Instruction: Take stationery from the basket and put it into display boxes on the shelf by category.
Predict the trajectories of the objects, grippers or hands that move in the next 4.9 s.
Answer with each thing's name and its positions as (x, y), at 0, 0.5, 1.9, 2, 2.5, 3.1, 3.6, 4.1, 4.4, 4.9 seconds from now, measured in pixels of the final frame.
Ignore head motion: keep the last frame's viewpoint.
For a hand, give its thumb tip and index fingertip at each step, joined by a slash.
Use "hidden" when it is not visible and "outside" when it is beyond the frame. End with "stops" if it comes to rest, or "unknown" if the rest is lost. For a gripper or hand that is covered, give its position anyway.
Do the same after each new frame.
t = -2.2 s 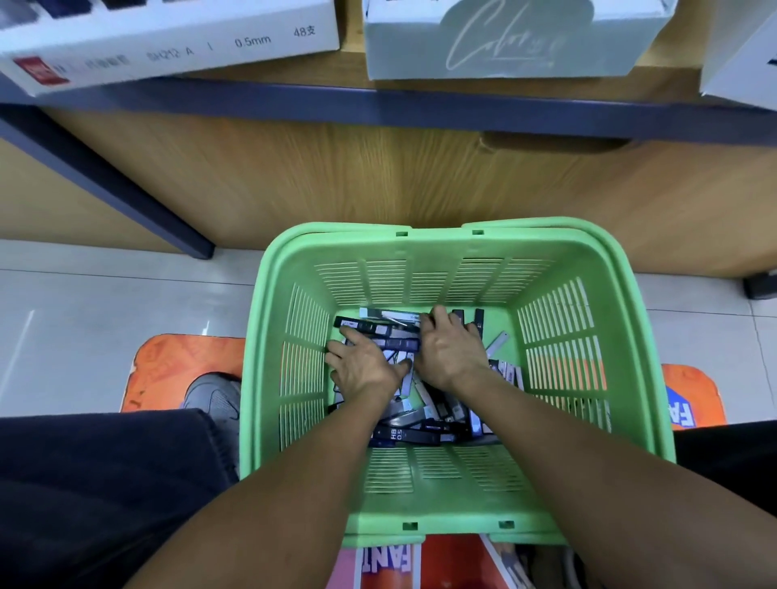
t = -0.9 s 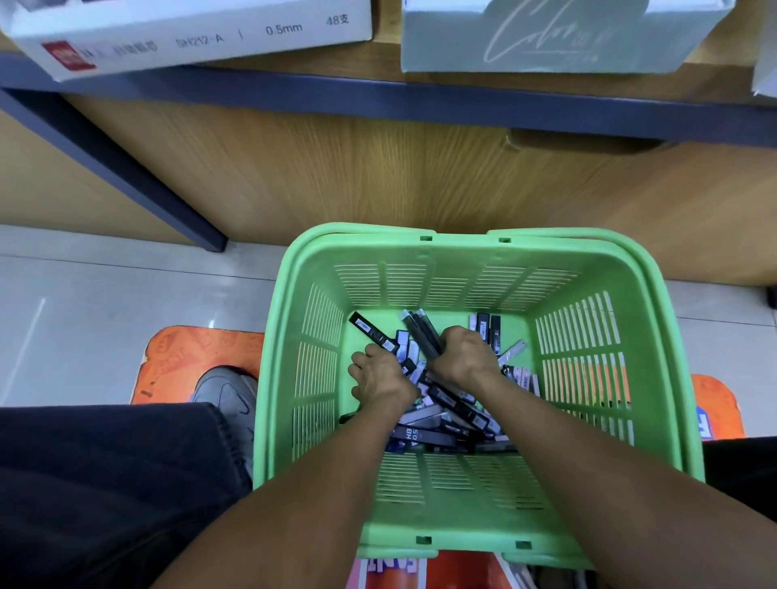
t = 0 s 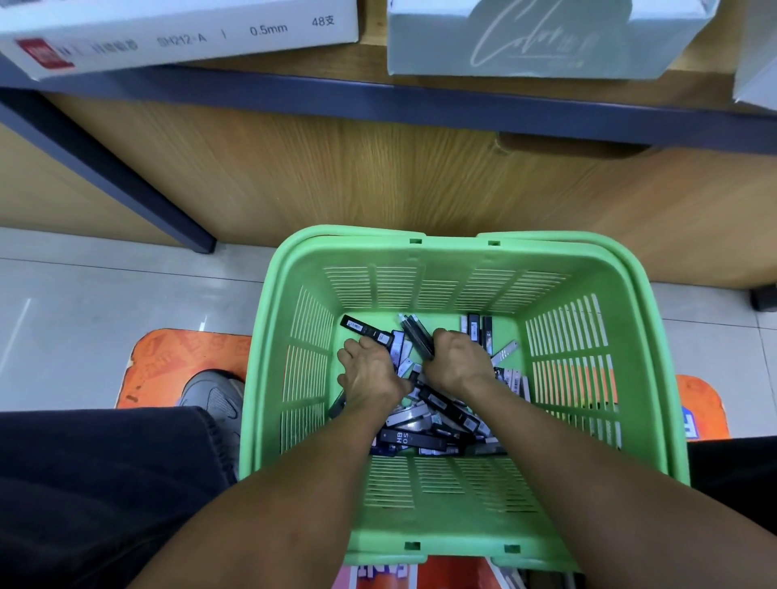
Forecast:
bunch of pencil lead cases: (418, 336) (404, 342) (387, 357) (383, 357) (352, 298) (242, 25) hidden hidden hidden hidden
black HB lead case: hidden hidden hidden hidden (451, 381) (463, 147) outside outside outside outside
left hand: (412, 382)/(369, 349) (406, 356)/(390, 351) (419, 346)/(395, 339) (415, 348)/(399, 342) (385, 287)/(374, 277) (369, 22)/outside unknown
right hand: (434, 359)/(435, 353) (420, 362)/(426, 362) (425, 426)/(405, 375) (422, 432)/(405, 376) (501, 415)/(462, 372) (495, 143)/(457, 102) outside outside outside outside

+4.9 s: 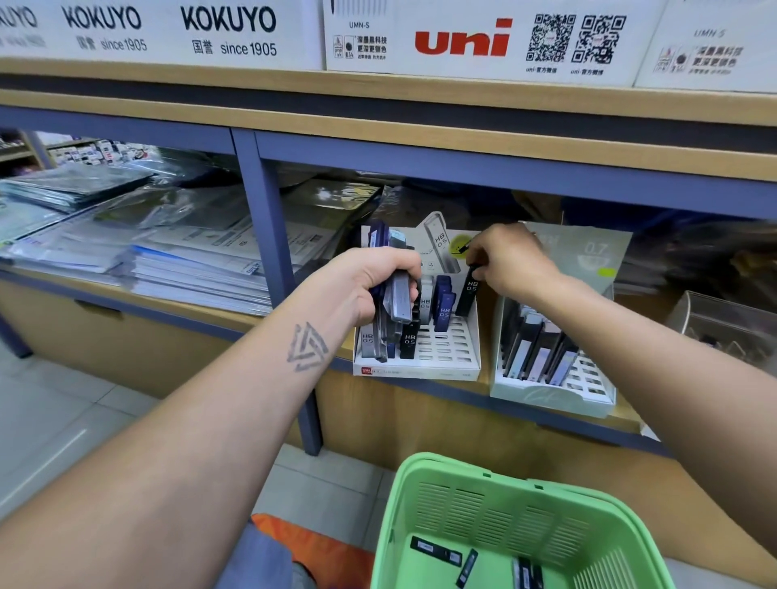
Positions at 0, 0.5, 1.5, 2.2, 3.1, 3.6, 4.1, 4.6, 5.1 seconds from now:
bunch of pencil lead cases: (388, 289) (400, 292) (412, 299) (441, 319) (506, 292) (523, 294) (520, 295) (518, 301) (525, 310)
teal-capped lead case: hidden hidden hidden (510, 314) (691, 296) (652, 307) (637, 311) (616, 320) (668, 315)
left hand: (418, 282)/(414, 278) (427, 285)/(423, 279) (441, 295)/(438, 290) (493, 292)/(483, 301) (547, 289)/(536, 287) (562, 288)/(549, 282) (559, 290)/(548, 285) (558, 296)/(549, 291) (560, 310)/(556, 300)
right hand: (476, 273)/(470, 262) (474, 271)/(462, 269) (458, 264)/(445, 259) (472, 320)/(470, 296) (630, 286)/(628, 241) (607, 291)/(604, 271) (594, 294)/(594, 279) (605, 301)/(577, 284) (575, 262)/(566, 260)

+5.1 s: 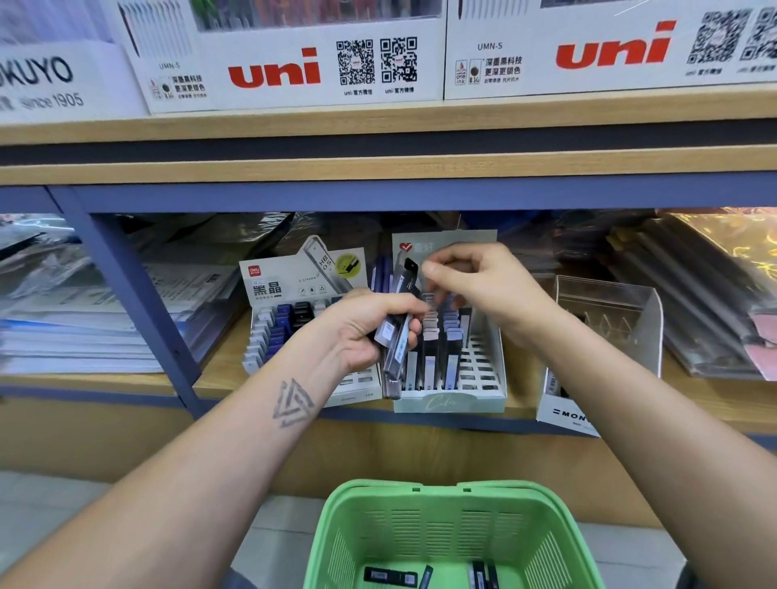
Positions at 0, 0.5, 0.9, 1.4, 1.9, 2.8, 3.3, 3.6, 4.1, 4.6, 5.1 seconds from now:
bunch of pencil lead cases: (395, 323) (389, 324) (382, 318) (386, 317) (386, 316) (374, 300) (377, 293) (376, 292) (363, 290) (376, 293) (373, 299)
teal-capped lead case: (401, 340) (396, 331) (449, 283) (477, 307) (470, 321) hidden hidden hidden hidden (464, 323) (464, 323)
pink-capped lead case: hidden hidden hidden hidden hidden hidden hidden hidden (405, 298) (485, 260) (489, 293)
left hand: (427, 317)/(421, 308) (418, 316)/(423, 310) (419, 304)/(422, 310) (416, 303)/(411, 301) (416, 305)/(410, 303) (396, 277)/(387, 282) (402, 278)/(399, 275) (403, 284)/(398, 273) (386, 284)/(386, 269) (399, 289)/(404, 282) (399, 296)/(402, 288)
right hand: (431, 269)/(426, 267) (412, 294)/(418, 282) (482, 259)/(481, 247) (481, 284)/(479, 272) (477, 294)/(469, 287) (398, 314)/(411, 308) (392, 332)/(407, 335) (400, 332)/(416, 330) (411, 311)/(424, 296) (486, 283)/(472, 278) (482, 297)/(487, 248)

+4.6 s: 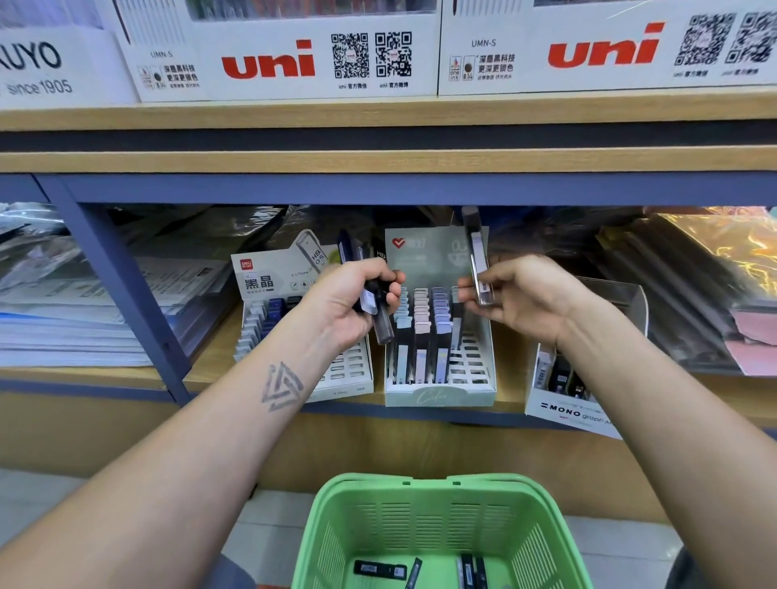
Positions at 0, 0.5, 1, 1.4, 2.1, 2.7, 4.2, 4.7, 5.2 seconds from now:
bunch of pencil lead cases: (369, 288) (366, 294) (375, 295) (380, 296) (383, 301) (394, 306) (255, 303) (263, 305) (274, 310)
pink-capped lead case: (477, 256) (481, 288) (475, 304) (477, 308) (473, 316) (464, 312) (464, 312) (464, 312) hidden
black HB lead case: hidden hidden hidden hidden (397, 279) (423, 296) (347, 308) (348, 311) (350, 315)
left hand: (391, 284)/(397, 276) (392, 291)/(395, 283) (401, 297)/(406, 293) (405, 300)/(407, 292) (409, 303)/(413, 297) (433, 298)/(443, 303) (281, 280)/(275, 289) (289, 282)/(286, 289) (304, 283)/(309, 292)
right hand: (477, 278)/(464, 273) (474, 293)/(479, 244) (482, 275)/(478, 265) (487, 281)/(479, 276) (487, 293)/(473, 286) (437, 276)/(439, 265) (354, 287)/(346, 281) (357, 287)/(347, 285) (312, 262)/(306, 268)

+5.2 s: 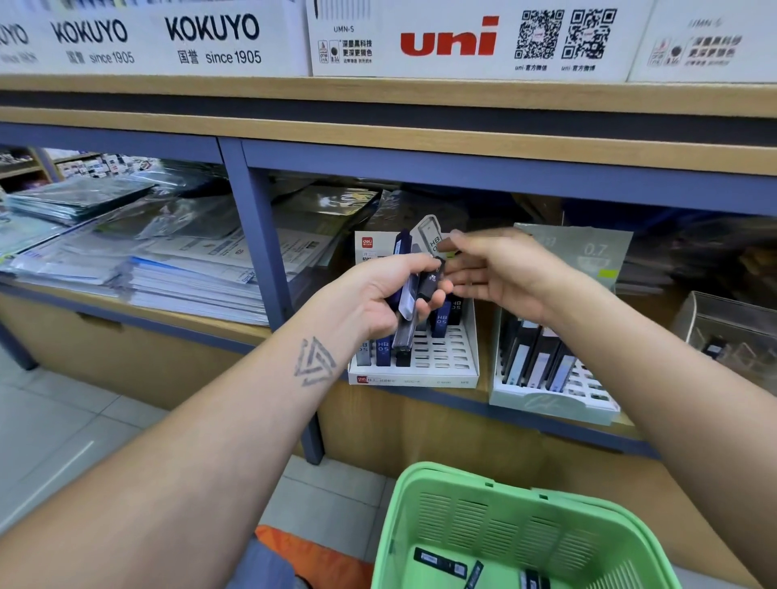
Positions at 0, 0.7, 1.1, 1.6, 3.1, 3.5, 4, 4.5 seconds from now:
bunch of pencil lead cases: (408, 291) (440, 291) (527, 293) (667, 336) (643, 324) (607, 303) (576, 286) (531, 283)
light blue MONO lead case: (429, 282) (496, 292) (597, 298) (740, 359) hidden hidden hidden hidden
pink-capped lead case: hidden hidden hidden hidden (661, 336) (630, 316) (623, 296) (638, 323)
silver HB lead case: hidden hidden hidden hidden hidden hidden (584, 311) (543, 307)
left hand: (441, 269)/(445, 278) (487, 294)/(483, 285) (572, 309)/(571, 289) (727, 358)/(709, 330) (677, 320)/(681, 302) (649, 300)/(646, 286) (623, 290)/(627, 284) (574, 271)/(572, 279)
right hand: (449, 248)/(440, 253) (528, 297)/(526, 284) (627, 313)/(622, 293) (753, 378)/(755, 361) (705, 327)/(691, 314) (645, 346)/(650, 294) (646, 287)/(644, 254) (645, 289)/(649, 270)

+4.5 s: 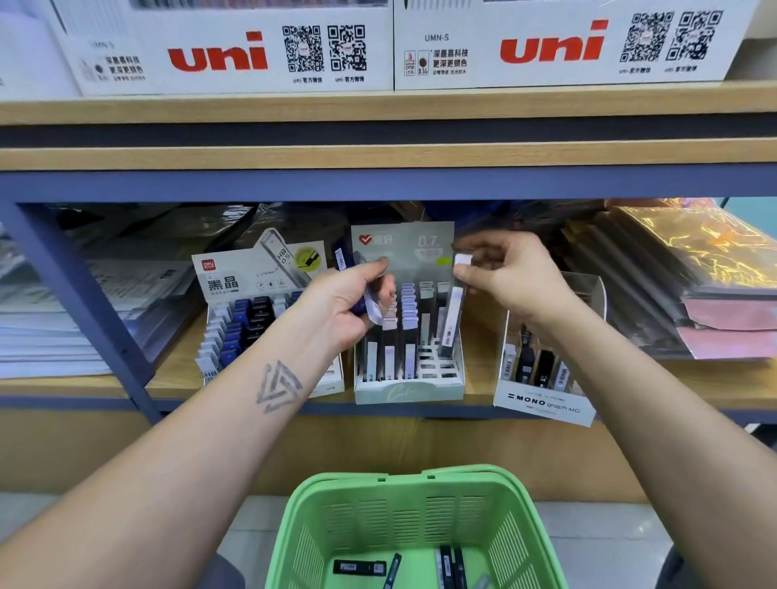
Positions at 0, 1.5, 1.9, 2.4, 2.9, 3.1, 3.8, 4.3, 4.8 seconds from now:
bunch of pencil lead cases: (357, 283) (392, 285) (374, 282) (370, 264) (348, 268) (297, 275) (214, 294) (206, 290) (207, 289)
pink-capped lead case: (453, 304) hidden (441, 319) stops
silver HB lead case: (371, 304) (417, 312) (421, 283) (419, 310) (421, 308) (375, 310) (284, 321) (276, 330) (279, 329)
left hand: (394, 265)/(391, 273) (425, 283)/(434, 290) (408, 286)/(412, 291) (406, 279)/(402, 272) (371, 258)/(377, 261) (318, 262)/(323, 266) (228, 280)/(239, 289) (222, 275)/(233, 283) (224, 281)/(236, 286)
right hand: (455, 272)/(456, 255) (430, 271)/(426, 268) (454, 255)/(447, 258) (415, 316)/(415, 289) (424, 278)/(425, 270) (384, 289)/(381, 276) (289, 303)/(283, 300) (276, 311)/(270, 306) (287, 312)/(277, 303)

